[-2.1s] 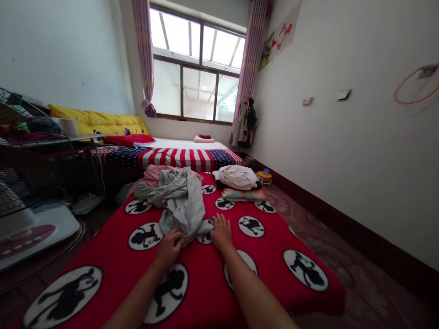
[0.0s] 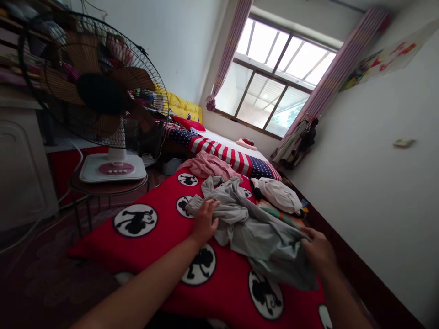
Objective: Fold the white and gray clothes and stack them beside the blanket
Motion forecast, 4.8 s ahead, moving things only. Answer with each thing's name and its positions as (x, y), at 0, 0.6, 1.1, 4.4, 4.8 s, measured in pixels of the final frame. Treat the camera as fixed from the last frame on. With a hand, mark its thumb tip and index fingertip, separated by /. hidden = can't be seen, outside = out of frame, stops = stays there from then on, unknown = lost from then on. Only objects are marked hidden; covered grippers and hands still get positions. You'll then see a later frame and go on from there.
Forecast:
light gray long-sleeved jacket: (254, 228) (248, 218) (244, 227) (226, 246) (223, 187)
left hand: (216, 217)/(220, 203) (225, 243)/(232, 249) (212, 208)/(213, 199) (201, 252)/(207, 256) (208, 172)/(205, 172)
right hand: (300, 237)/(295, 227) (239, 236)/(229, 217) (252, 175)/(248, 179) (290, 280)/(281, 282) (298, 188)/(304, 179)

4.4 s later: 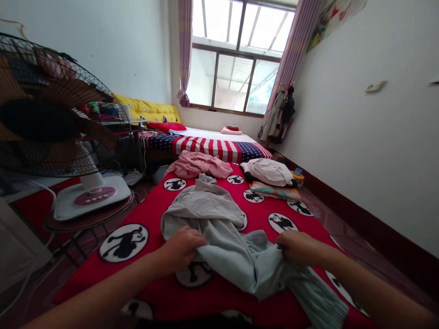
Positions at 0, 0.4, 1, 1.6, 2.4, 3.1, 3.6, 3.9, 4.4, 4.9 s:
light gray long-sleeved jacket: (223, 238) (206, 181) (210, 200) (212, 204) (222, 223) (214, 229) (240, 203) (230, 197) (239, 209) (244, 210)
left hand: (198, 252)/(205, 254) (185, 172)/(184, 172) (202, 201)/(198, 191) (203, 195)/(198, 188) (198, 207)/(199, 206) (184, 198)/(183, 200) (174, 161)/(175, 159) (192, 156)/(191, 156) (183, 208)/(190, 199) (200, 213)/(200, 196)
right hand: (289, 249)/(282, 253) (276, 160)/(280, 149) (221, 222)/(223, 218) (217, 227)/(222, 220) (231, 281)/(223, 279) (240, 219)/(240, 216) (329, 166)/(335, 157) (271, 158)/(278, 144) (231, 242)/(226, 219) (287, 201)/(283, 197)

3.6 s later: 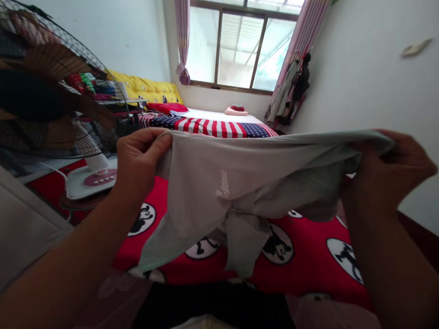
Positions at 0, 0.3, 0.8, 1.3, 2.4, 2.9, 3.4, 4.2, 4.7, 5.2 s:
light gray long-sleeved jacket: (247, 183) (235, 179) (244, 191) (250, 191) (232, 207) (233, 208) (252, 191) (232, 232) (232, 167) (231, 174)
left hand: (174, 137)/(175, 134) (194, 135)/(194, 135) (187, 190)/(194, 181) (204, 195)/(205, 178) (195, 169)/(189, 166) (206, 203)/(207, 192) (196, 149)/(195, 144) unknown
right hand: (355, 141)/(365, 129) (281, 137)/(290, 121) (235, 222)/(231, 200) (299, 181)/(294, 177) (277, 169)/(279, 170) (268, 228)/(255, 208) (342, 183)/(333, 174) (292, 189)/(285, 187) (253, 190)/(250, 176) (246, 210)/(238, 207)

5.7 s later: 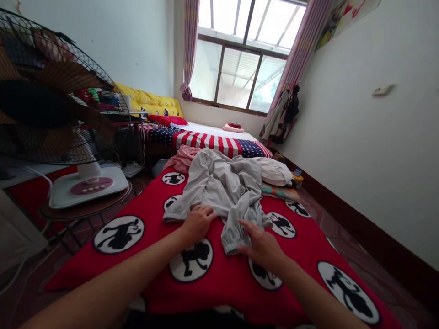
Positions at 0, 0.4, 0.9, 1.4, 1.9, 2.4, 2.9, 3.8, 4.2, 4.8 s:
light gray long-sleeved jacket: (224, 192) (226, 187) (232, 190) (223, 199) (221, 199) (222, 201) (224, 202) (227, 201) (224, 204) (221, 204)
left hand: (208, 221)/(217, 215) (208, 213)/(214, 207) (201, 187)/(205, 186) (175, 210)/(170, 215) (208, 250)/(212, 250) (204, 235)/(215, 229) (159, 219)/(165, 211) (186, 233)/(201, 212) (142, 220)/(156, 207) (150, 232)/(153, 216)
right hand: (246, 241)/(242, 224) (283, 201)/(285, 198) (264, 217)/(263, 215) unknown

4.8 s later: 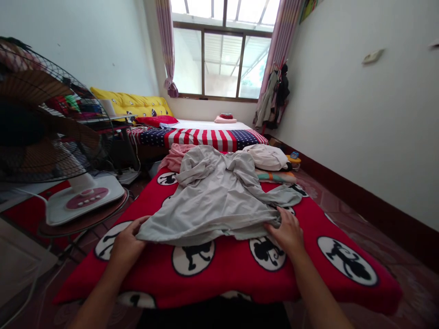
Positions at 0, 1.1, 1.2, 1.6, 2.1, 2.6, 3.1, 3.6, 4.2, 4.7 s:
light gray long-sleeved jacket: (218, 196) (221, 210) (221, 208) (222, 210) (223, 206) stops
left hand: (150, 234)/(151, 218) (204, 208)/(208, 202) (217, 206)/(222, 196) (219, 204)/(223, 205) (220, 207)/(220, 191) (223, 207)/(225, 195) (223, 207)/(223, 195) (223, 206)/(222, 196) (218, 194)/(215, 187) (204, 175)/(205, 172)
right hand: (266, 221)/(277, 207) (267, 201)/(270, 195) (262, 199)/(266, 195) (282, 183)/(286, 179) (263, 180)/(267, 186) (245, 179)/(241, 175) (218, 179)/(220, 173) (235, 193)/(235, 185) (227, 195)/(226, 189) (229, 195)/(227, 189)

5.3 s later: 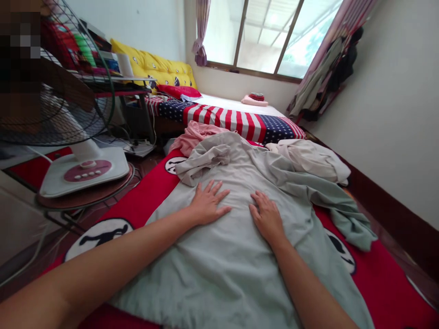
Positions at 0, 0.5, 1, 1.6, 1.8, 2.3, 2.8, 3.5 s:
left hand: (232, 211)/(232, 193) (189, 185)/(180, 179) (182, 184)/(184, 185) (242, 220)/(242, 202) (242, 220)/(242, 202) (242, 219)/(242, 202) (242, 220)/(242, 202) (245, 223)/(242, 203)
right hand: (253, 205)/(251, 195) (252, 205)/(251, 196) (252, 205)/(251, 196) (250, 207)/(250, 195) (265, 215)/(261, 205) (321, 250)/(323, 248) (332, 264)/(334, 271) (349, 269)/(343, 262)

